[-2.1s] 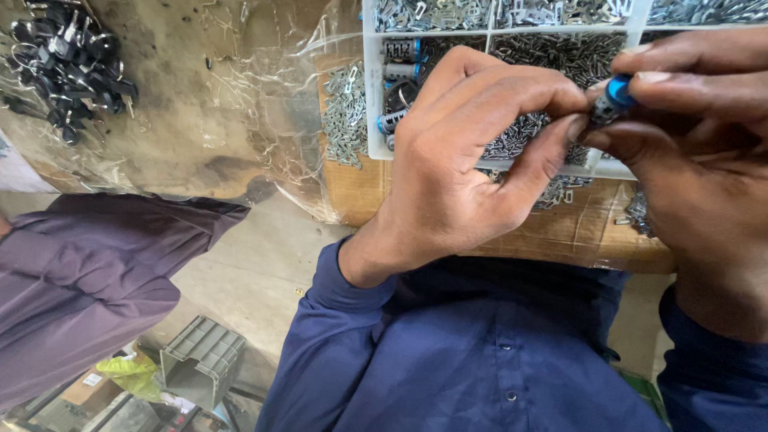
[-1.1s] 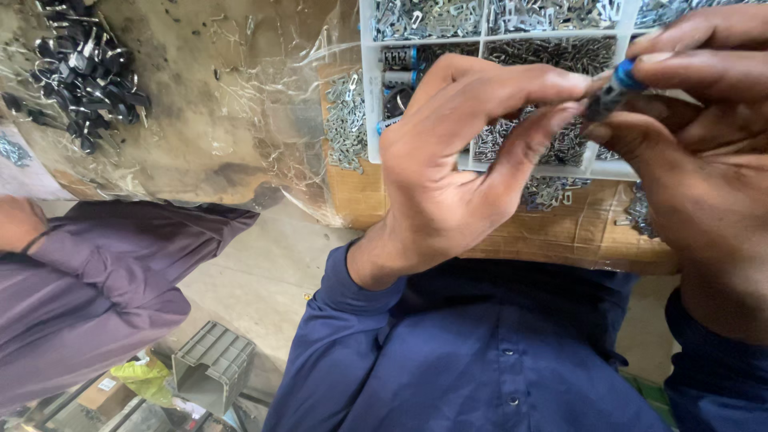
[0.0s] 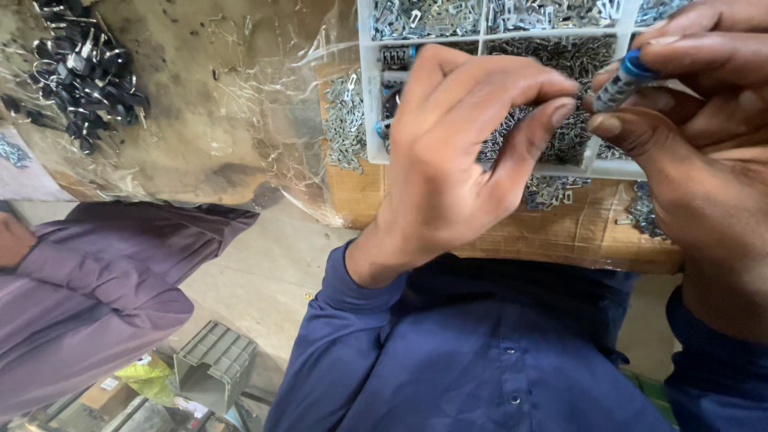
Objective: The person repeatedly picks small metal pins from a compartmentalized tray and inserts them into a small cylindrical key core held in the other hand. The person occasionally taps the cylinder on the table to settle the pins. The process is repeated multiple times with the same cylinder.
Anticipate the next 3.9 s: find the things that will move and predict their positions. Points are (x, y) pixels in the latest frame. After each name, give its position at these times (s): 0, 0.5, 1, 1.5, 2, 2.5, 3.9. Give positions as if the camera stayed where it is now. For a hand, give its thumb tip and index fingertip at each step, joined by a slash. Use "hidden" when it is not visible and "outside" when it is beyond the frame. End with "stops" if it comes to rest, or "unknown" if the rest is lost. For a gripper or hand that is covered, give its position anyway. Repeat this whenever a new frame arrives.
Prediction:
blue-capped lock cylinder: (623, 82) (611, 97) (611, 105) (604, 105) (615, 105) (630, 76) outside
left hand: (579, 94)/(573, 78) (594, 119)/(583, 98) (587, 112)/(581, 97) (589, 126)/(581, 101) (573, 119)/(563, 111) (543, 100)/(546, 72) unknown
right hand: (610, 113)/(657, 72) (602, 122)/(641, 93) (590, 124)/(644, 95) (589, 137)/(625, 110) (593, 121)/(646, 88) (608, 106)/(651, 56) (751, 356)/outside

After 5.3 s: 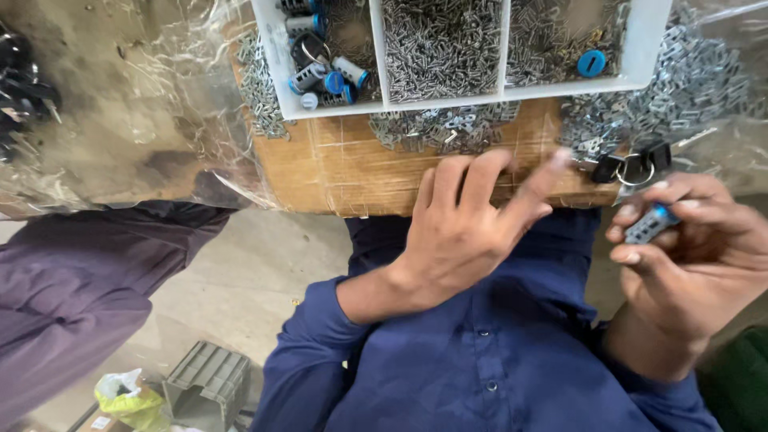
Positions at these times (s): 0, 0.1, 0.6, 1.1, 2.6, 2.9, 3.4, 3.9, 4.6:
blue-capped lock cylinder: (649, 224) (638, 241) (526, 243) (489, 280) (471, 260) (478, 241) (491, 242) (476, 238) (492, 247)
left hand: (528, 206)/(545, 168) (522, 209)/(536, 176) (492, 243)/(504, 230) (495, 277)/(491, 248) (380, 200)/(337, 147) (357, 211)/(348, 206) (457, 247)/(465, 238) (444, 256)/(452, 248) (407, 226)/(411, 209)
right hand: (618, 250)/(682, 220) (608, 256)/(662, 229) (520, 260)/(534, 226) (508, 291)/(509, 260) (472, 273)/(473, 246) (477, 260)/(483, 230) (490, 259)/(497, 227) (475, 260)/(478, 230) (492, 261)/(499, 227)

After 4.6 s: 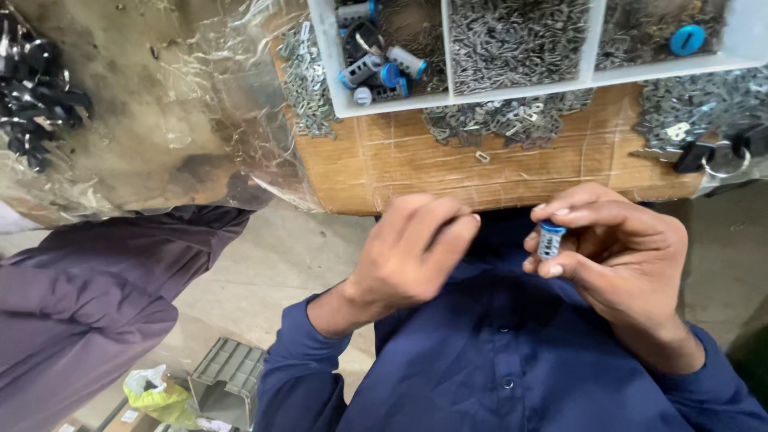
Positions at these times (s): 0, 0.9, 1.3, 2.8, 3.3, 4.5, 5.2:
blue-capped lock cylinder: (550, 240) (524, 257) (541, 249) (606, 240) (603, 227) (532, 240) hidden
black-headed keys on a ring: (720, 154) (720, 154) (720, 154) (720, 154) (720, 154) (436, 225) (478, 300)
left hand: (458, 219)/(465, 201) (465, 255)/(453, 191) (420, 201)/(382, 150) (589, 229)/(598, 194) (531, 213)/(558, 201) (513, 263)/(497, 239) (480, 344)/(491, 329)
right hand: (549, 255)/(559, 218) (525, 282)/(526, 246) (535, 263)/(539, 234) (595, 266)/(611, 226) (599, 251)/(617, 214) (545, 242)/(538, 225) (505, 304)/(493, 272)

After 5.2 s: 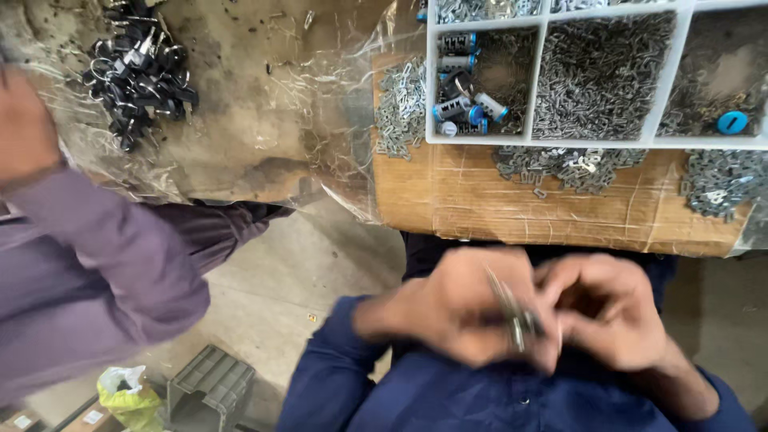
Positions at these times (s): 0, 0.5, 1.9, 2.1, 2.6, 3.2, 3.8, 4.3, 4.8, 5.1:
blue-capped lock cylinder: hidden hidden (733, 4) (702, 17) (684, 50) (676, 48) (681, 52) (678, 43) (677, 53) (707, 19)
left hand: (536, 351)/(550, 337) (514, 89)/(515, 89) (637, 27)/(635, 7) (650, 38)/(642, 18) (684, 21)/(678, 8) (680, 34)/(684, 1) (669, 34)/(682, 6) (670, 40)/(677, 7) (662, 59)/(672, 28) (630, 39)/(634, 8)
right hand: (545, 324)/(534, 293) (734, 43)/(722, 31) (746, 4)/outside (727, 15)/outside (663, 79)/(727, 22) (657, 84)/(713, 38) (660, 72)/(713, 24) (657, 71)/(713, 23) (651, 80)/(706, 40) (671, 56)/outside

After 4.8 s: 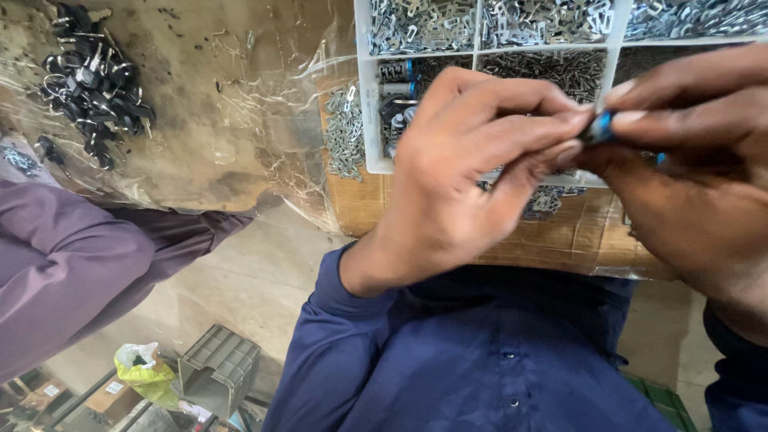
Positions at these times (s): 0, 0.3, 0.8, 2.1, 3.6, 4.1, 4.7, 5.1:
blue-capped lock cylinder: (598, 128) (639, 82) (608, 108) (600, 128) (605, 101) (597, 121) (620, 92) (605, 108)
left hand: (568, 149)/(571, 125) (543, 116)/(539, 91) (565, 132)/(568, 123) (560, 149)/(562, 142) (570, 120)/(572, 89) (577, 126)/(572, 100) (587, 120)/(577, 105) (560, 128)/(552, 104)
right hand: (575, 150)/(623, 122) (605, 116)/(643, 52) (595, 130)/(636, 88) (580, 147)/(621, 123) (595, 127)/(640, 89) (592, 140)/(635, 105) (594, 118)/(643, 86) (602, 123)/(638, 91)

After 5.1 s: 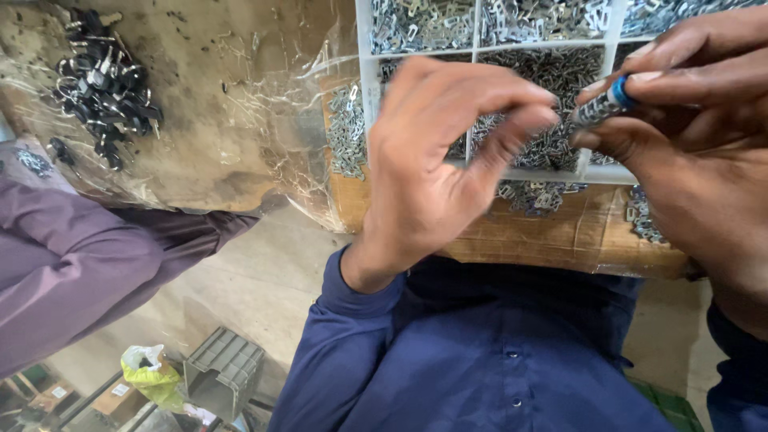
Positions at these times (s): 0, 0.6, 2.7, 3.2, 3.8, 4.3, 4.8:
blue-capped lock cylinder: (605, 102) (613, 99) (755, 325) (734, 309) outside (752, 201) (544, 301)
black-headed keys on a ring: hidden hidden hidden hidden (723, 248) (671, 251) (671, 251)
right hand: (603, 118)/(638, 84) (588, 122)/(648, 74) (730, 334)/outside (706, 324)/(757, 316) (742, 268)/outside (700, 226)/(763, 211) (534, 316)/(554, 287)

